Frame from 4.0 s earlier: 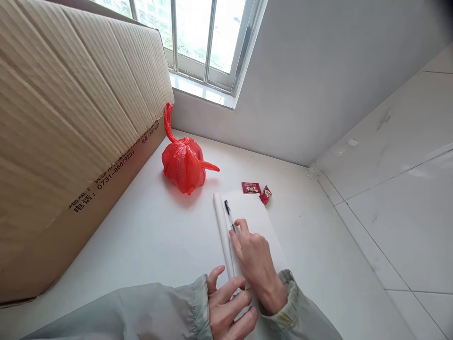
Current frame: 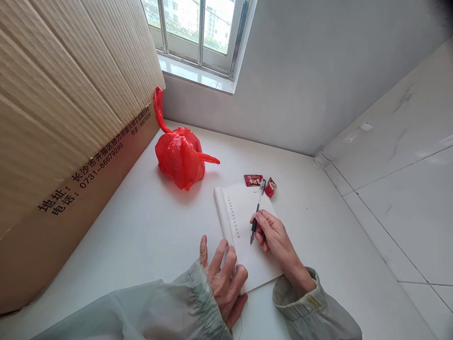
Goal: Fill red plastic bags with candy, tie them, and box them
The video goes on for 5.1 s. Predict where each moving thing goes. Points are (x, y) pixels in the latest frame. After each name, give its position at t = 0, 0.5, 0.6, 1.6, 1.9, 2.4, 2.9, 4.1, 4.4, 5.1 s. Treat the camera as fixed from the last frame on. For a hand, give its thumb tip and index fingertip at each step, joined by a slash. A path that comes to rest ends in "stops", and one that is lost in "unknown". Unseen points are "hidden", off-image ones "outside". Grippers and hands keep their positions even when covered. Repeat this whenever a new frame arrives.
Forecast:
black and clear pen: (258, 212) (288, 226) (288, 228) (282, 241) (276, 235) (278, 222) (279, 227) (281, 234) stops
right hand: (256, 212)/(253, 226) (252, 218)/(264, 224) (251, 219)/(262, 227) (244, 227)/(251, 232) (245, 230)/(244, 227) (246, 223)/(255, 233) (243, 225)/(252, 232) (245, 229)/(250, 237) (249, 230)/(254, 243) (248, 228)/(253, 240)

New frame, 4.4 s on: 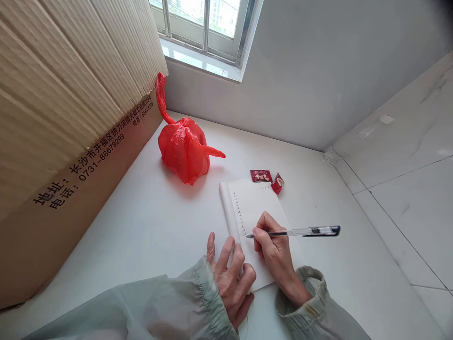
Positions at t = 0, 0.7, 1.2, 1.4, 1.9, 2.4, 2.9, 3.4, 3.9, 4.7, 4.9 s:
black and clear pen: (294, 232) (293, 233) (293, 234) (293, 233) (292, 233) (291, 233) (291, 232) (292, 231) (292, 229) (245, 219) (238, 231)
left hand: (251, 288)/(247, 272) (252, 288)/(248, 273) (252, 289)/(248, 273) (251, 289)/(248, 274) (249, 287)/(248, 273) (252, 289)/(249, 272) (252, 287)/(248, 273) (252, 289)/(248, 273) (252, 287)/(247, 274) (255, 295)/(251, 291) (252, 296)/(251, 295)
right hand: (255, 227)/(261, 241) (255, 225)/(260, 237) (255, 229)/(263, 243) (256, 229)/(263, 243) (255, 230)/(262, 242) (254, 230)/(262, 242) (255, 231)/(262, 242) (256, 230)/(262, 241) (256, 229)/(263, 240) (243, 220)/(258, 238) (242, 220)/(253, 237)

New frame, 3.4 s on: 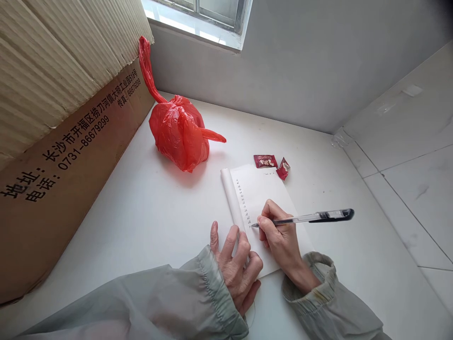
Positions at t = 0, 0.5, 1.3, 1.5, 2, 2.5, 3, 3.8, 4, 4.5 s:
black and clear pen: (303, 219) (303, 217) (249, 205) (242, 218) (250, 211) (261, 249) (342, 227) (363, 203) stops
white notebook: (261, 219) (261, 219) (261, 219) (261, 219) (262, 218) (277, 251) (351, 240) (383, 219) stops
red plastic bag of candy: (180, 132) (180, 132) (180, 132) (180, 132) (180, 132) (180, 132) (180, 132) (180, 132) (180, 132) (175, 142)
left hand: (257, 275)/(252, 260) (256, 274)/(251, 261) (261, 285)/(256, 280) (258, 285)/(257, 283) (249, 278)/(254, 294) (248, 273)/(253, 292) (249, 269)/(254, 286) (251, 265)/(255, 277) (250, 262)/(254, 273) (260, 267)/(250, 273)
right hand: (260, 217)/(267, 229) (260, 216)/(268, 227) (246, 208)/(262, 225) (245, 208)/(257, 224) (226, 225)/(227, 190) (240, 251)/(234, 212) (319, 231)/(317, 206) (284, 204)/(281, 185) (265, 209)/(258, 194) (191, 159)/(194, 136)

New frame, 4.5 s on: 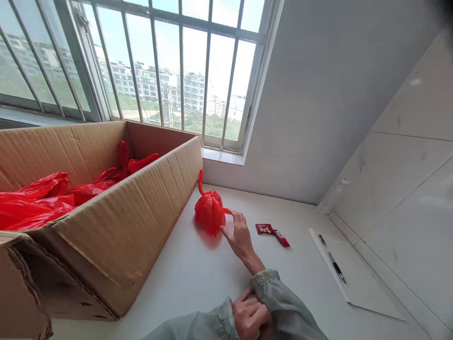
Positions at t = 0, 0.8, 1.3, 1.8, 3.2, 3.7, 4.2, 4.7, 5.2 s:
red plastic bag of candy: (210, 212) (235, 237) (229, 237) (230, 231) (249, 234) (246, 241) (238, 242) (236, 247) (239, 251)
left hand: (271, 317)/(265, 329) (229, 214)/(234, 217) (222, 228)/(220, 227) (211, 221)/(219, 207) unknown
right hand: (224, 225)/(227, 211) (247, 238)/(238, 232) (243, 229)/(242, 230) (261, 226)/(260, 219) (285, 208)/(288, 216) (282, 227)/(276, 208) (256, 255)/(252, 225) (258, 277)/(250, 234) (270, 256)/(256, 246)

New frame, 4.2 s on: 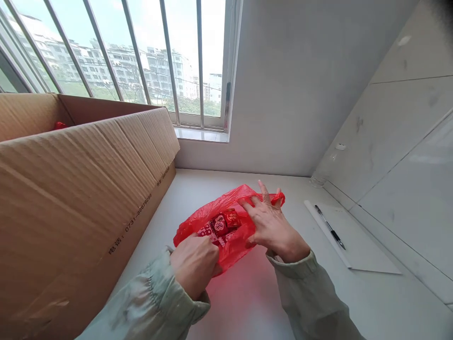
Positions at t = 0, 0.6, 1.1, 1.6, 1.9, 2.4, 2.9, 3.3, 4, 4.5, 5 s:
red plastic bag of candy: (225, 230) (222, 235) (225, 241) (226, 236) (216, 244) (214, 234) (225, 238) stops
dark red candy packet with cream label: (220, 225) (220, 225) (220, 225) (220, 225) (219, 229) (221, 230) (223, 223) (224, 218) (227, 218) (231, 218) (234, 227)
left hand: (211, 263)/(201, 278) (202, 257)/(188, 266) unknown
right hand: (247, 241)/(240, 209) (251, 265)/(239, 218) (261, 242)/(244, 233) (282, 206)/(270, 209) (234, 225)/(231, 237) (221, 241)/(222, 224) (225, 223)/(231, 222) (228, 220)/(229, 221) (230, 220)/(233, 221) (242, 222)/(232, 225) (238, 222)/(237, 232)

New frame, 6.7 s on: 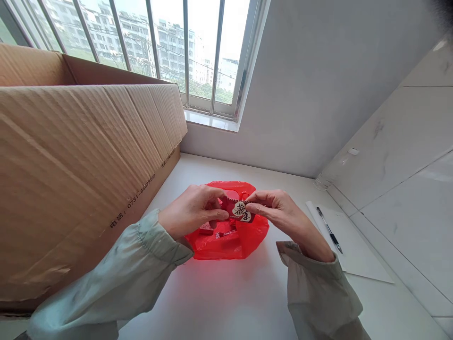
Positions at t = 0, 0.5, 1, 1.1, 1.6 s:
left hand: (230, 214)/(229, 214) (231, 218)/(236, 202) (232, 218)/(237, 204) (230, 214)/(236, 203) (221, 199)/(228, 192)
right hand: (246, 207)/(242, 214) (240, 218)/(239, 218) (238, 218)/(238, 220) (240, 214)/(239, 215) (231, 210)/(233, 213)

